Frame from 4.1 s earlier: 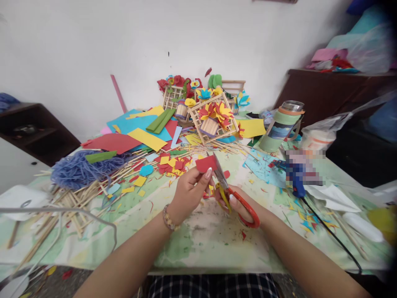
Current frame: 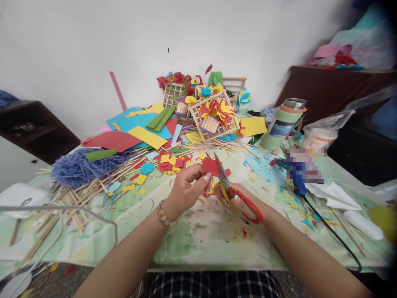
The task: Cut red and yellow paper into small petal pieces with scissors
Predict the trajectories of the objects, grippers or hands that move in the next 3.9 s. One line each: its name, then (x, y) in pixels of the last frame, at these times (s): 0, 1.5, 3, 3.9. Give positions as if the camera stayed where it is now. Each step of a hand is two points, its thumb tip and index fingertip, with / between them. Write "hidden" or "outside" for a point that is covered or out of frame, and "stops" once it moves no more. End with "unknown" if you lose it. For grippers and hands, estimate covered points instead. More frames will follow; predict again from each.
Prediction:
small red paper piece: (210, 166) (209, 167) (205, 168) (201, 169)
left hand: (212, 174)/(203, 185) (213, 173)/(203, 183) (207, 167)/(203, 178) (201, 167)/(199, 178)
right hand: (236, 200)/(222, 202) (237, 202)/(223, 203) (234, 202)/(229, 204) (231, 201)/(233, 203)

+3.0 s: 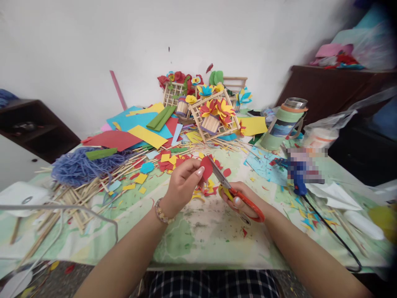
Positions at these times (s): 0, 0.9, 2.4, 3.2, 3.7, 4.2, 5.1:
right hand: (235, 201)/(229, 203) (232, 200)/(233, 202) (240, 191)/(224, 204) (235, 198)/(221, 202) (236, 195)/(223, 202) (233, 196)/(222, 201) (234, 196)/(225, 202)

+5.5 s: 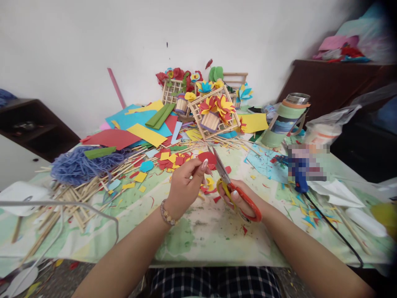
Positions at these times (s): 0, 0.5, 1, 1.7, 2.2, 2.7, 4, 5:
scissors with red and yellow handles: (227, 182) (227, 182) (227, 183) (231, 180) (236, 176) (241, 173) (228, 179) (225, 183)
small red paper piece: (207, 161) (206, 160) (206, 160) (207, 161) (228, 203) (221, 188) (201, 151) (206, 155)
left hand: (209, 162)/(208, 174) (208, 160)/(206, 173) (206, 159)/(205, 172) (212, 163)/(206, 175) (233, 205)/(222, 212) (220, 184)/(217, 187) (207, 156)/(204, 165) (209, 163)/(209, 171)
right hand: (232, 194)/(227, 199) (231, 194)/(224, 197) (231, 193)/(226, 197) (227, 188)/(232, 196) (225, 188)/(226, 197) (227, 183)/(231, 194) (225, 190)/(221, 200) (218, 196)/(223, 198)

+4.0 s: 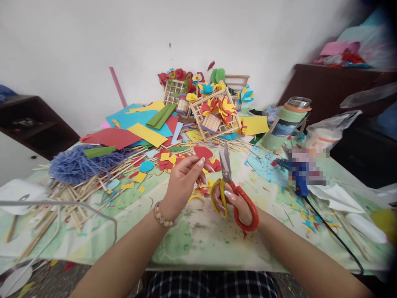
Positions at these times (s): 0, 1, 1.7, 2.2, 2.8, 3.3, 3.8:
left hand: (208, 158)/(205, 167) (211, 165)/(210, 173) (209, 167)/(211, 176) (209, 165)/(209, 174) (209, 164)/(207, 171) (210, 161)/(205, 168) (209, 159)/(203, 167)
right hand: (225, 193)/(221, 203) (219, 198)/(223, 201) (226, 197)/(222, 200) (227, 198)/(223, 200) (226, 196)/(226, 202) stops

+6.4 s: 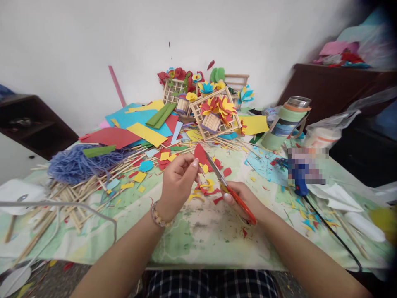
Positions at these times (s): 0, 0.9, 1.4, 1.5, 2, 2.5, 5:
scissors with red and yellow handles: (225, 185) (226, 184) (226, 185) (226, 185) (227, 185) (226, 185) (246, 169)
small red paper piece: (200, 155) (209, 161) (210, 162) (210, 162) (209, 162) (208, 162) hidden
left hand: (201, 160)/(199, 165) (211, 167)/(206, 173) (211, 168)/(206, 174) (212, 168)/(206, 175) (211, 168)/(206, 174) (209, 167)/(203, 172) (164, 155)/(168, 151)
right hand: (221, 196)/(229, 200) (228, 195)/(223, 201) (228, 195)/(223, 200) (228, 195)/(223, 200) (227, 195)/(225, 201) (226, 196)/(228, 201) (250, 165)/(235, 183)

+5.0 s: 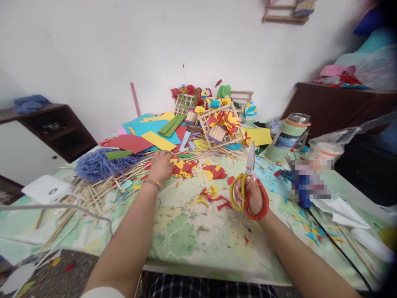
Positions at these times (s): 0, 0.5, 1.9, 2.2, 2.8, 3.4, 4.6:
scissors with red and yellow handles: (248, 177) (248, 177) (229, 192) stops
left hand: (173, 161)/(176, 158) (184, 168)/(184, 166) (214, 162)/(211, 175) (213, 163)/(210, 176) (215, 165)/(212, 177) (216, 166)/(213, 179) (218, 167)/(211, 183)
right hand: (251, 174)/(237, 190) (250, 174)/(236, 191) (228, 199)/(224, 209) stops

